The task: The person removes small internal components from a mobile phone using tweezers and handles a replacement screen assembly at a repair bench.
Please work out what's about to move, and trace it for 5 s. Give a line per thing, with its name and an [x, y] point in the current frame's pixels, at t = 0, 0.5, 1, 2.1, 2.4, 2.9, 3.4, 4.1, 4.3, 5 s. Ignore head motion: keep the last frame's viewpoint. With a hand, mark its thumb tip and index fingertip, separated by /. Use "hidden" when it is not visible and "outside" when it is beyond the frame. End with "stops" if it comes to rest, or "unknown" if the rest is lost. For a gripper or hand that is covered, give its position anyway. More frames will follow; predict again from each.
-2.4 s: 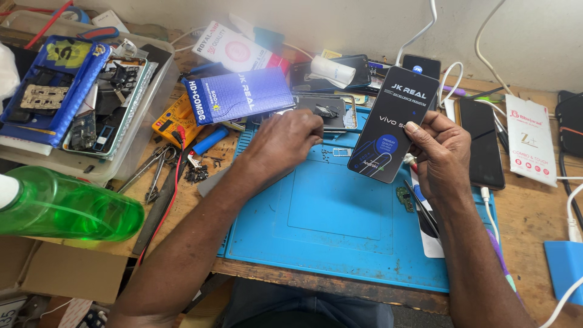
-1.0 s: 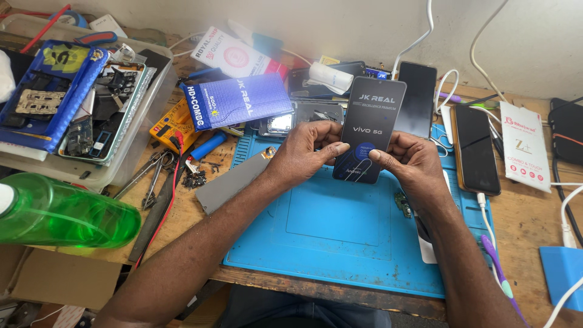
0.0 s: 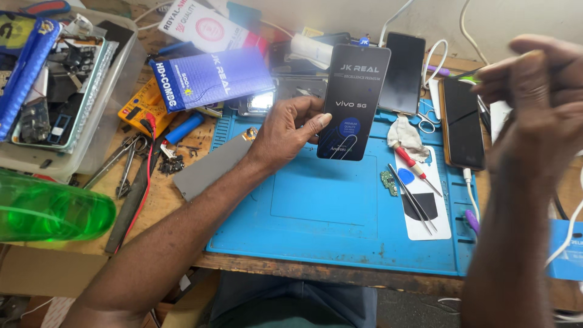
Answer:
Vivo phone with new screen and open back: [353, 102] [348, 106] [352, 108] [352, 111] [352, 111] [352, 110] [358, 137] [331, 141] [332, 144] [331, 151]
small green circuit board: [389, 181] [389, 181] [389, 181] [389, 181] [389, 181] [389, 181] [389, 181] [389, 181] [388, 185] [376, 184]
left hand: [328, 118]/[333, 111] [324, 118]/[330, 111] [326, 119]/[331, 117] [327, 120]/[330, 119] [327, 120]/[330, 119] [327, 120]/[331, 119] [310, 92]/[332, 110] [329, 123]/[336, 117] [331, 126]/[336, 119] [335, 131]/[340, 125]
right hand: [517, 63]/[511, 56] [369, 118]/[364, 105] [368, 124]/[367, 113] [367, 126]/[366, 116] [367, 128]/[366, 117] [366, 126]/[364, 115] [366, 134]/[377, 125] [398, 182]/[395, 167] [393, 200]/[393, 174] [379, 191]/[378, 174]

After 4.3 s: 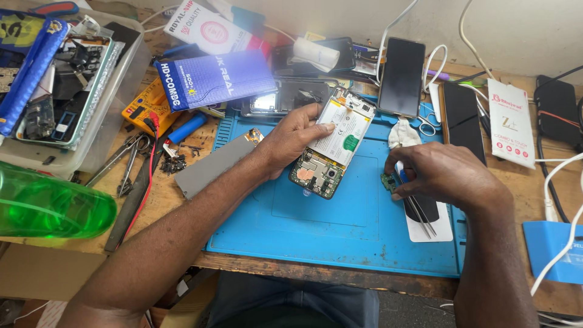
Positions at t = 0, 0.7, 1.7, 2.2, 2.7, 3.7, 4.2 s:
Vivo phone with new screen and open back: [333, 144] [332, 152] [338, 171] [332, 165] [337, 166] [335, 172] [335, 175]
small green circuit board: [389, 184] [377, 183] [380, 109] [385, 107] [368, 107] [345, 122] [346, 125]
left hand: [332, 126]/[337, 119] [336, 131]/[341, 125] [345, 145]/[355, 115] [338, 139]/[353, 112] [340, 140]/[335, 122] [341, 144]/[334, 123] [343, 148]/[337, 128]
right hand: [393, 201]/[393, 175] [379, 192]/[378, 175] [387, 130]/[389, 113] [395, 124]/[396, 107] [380, 122]/[382, 106] [361, 138]/[358, 129] [359, 139]/[358, 128]

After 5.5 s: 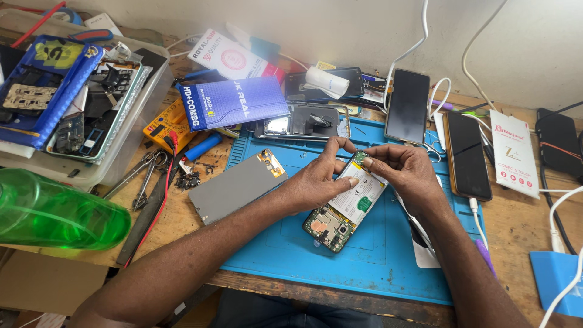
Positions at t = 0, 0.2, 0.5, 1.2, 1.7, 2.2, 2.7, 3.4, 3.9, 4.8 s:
Vivo phone with new screen and open back: [347, 201] [347, 204] [344, 212] [335, 185] [309, 214] [320, 215] [320, 214] [322, 211] [330, 211] [330, 211]
small green circuit board: [361, 159] [361, 160] [359, 156] [354, 146] [345, 183] [347, 181] [345, 178] [347, 174] [345, 168] [347, 169]
left hand: [356, 180]/[351, 148] [353, 177]/[351, 150] [353, 158]/[350, 176] [338, 139]/[342, 148] [340, 171]/[334, 182] [342, 171]/[338, 183] [340, 170]/[336, 182] [337, 167]/[335, 177] [339, 162]/[336, 174] [342, 165]/[340, 173]
right hand: [366, 166]/[364, 157] [367, 165]/[365, 157] [361, 171]/[356, 159] [390, 151]/[388, 138] [367, 156]/[366, 150] [369, 147]/[371, 144] [357, 184]/[358, 174] [376, 158]/[375, 146] [352, 170]/[349, 160] [354, 174]/[347, 162]

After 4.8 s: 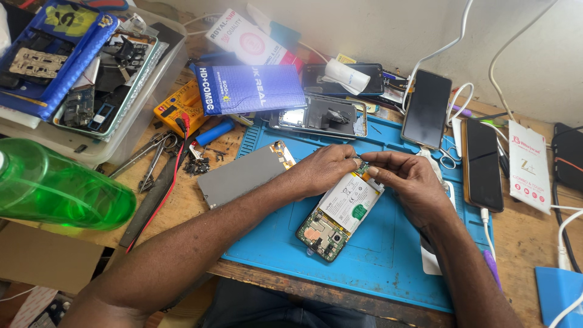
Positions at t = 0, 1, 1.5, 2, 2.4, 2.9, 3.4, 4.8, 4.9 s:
Vivo phone with new screen and open back: [342, 210] [342, 211] [339, 202] [405, 125] [387, 131] [384, 131] [385, 131] [396, 158] [395, 156]
left hand: [358, 163]/[354, 172] [360, 164]/[354, 173] [354, 146]/[359, 157] [367, 136]/[378, 125] [366, 147]/[368, 131] [365, 152]/[375, 138] [367, 152]/[377, 138] [375, 176]/[384, 159] [375, 173]/[384, 156]
right hand: [371, 174]/[364, 161] [369, 172]/[364, 156] [379, 190]/[362, 167] [388, 156]/[388, 149] [381, 163]/[383, 148] [395, 152]/[393, 143] [389, 157]/[392, 146] [430, 133]/[423, 138] [417, 143]/[417, 138]

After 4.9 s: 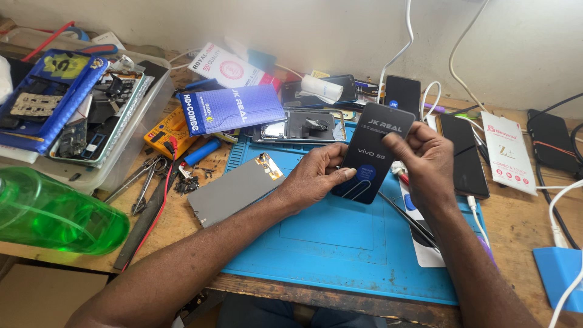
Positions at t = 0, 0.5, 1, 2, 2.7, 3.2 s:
Vivo phone with new screen and open back: [372, 153] [360, 155] [388, 116] stops
grey display panel with flex cable: [236, 190] [236, 190] [236, 190] [236, 190] [236, 190] [249, 180]
left hand: [355, 171]/[362, 155] [343, 144]/[347, 131] [337, 139]/[339, 114] [342, 125]/[346, 112] [271, 158]/[264, 134] [250, 204]/[238, 151]
right hand: [388, 138]/[389, 134] [366, 162]/[367, 145] [381, 148]/[383, 137] stops

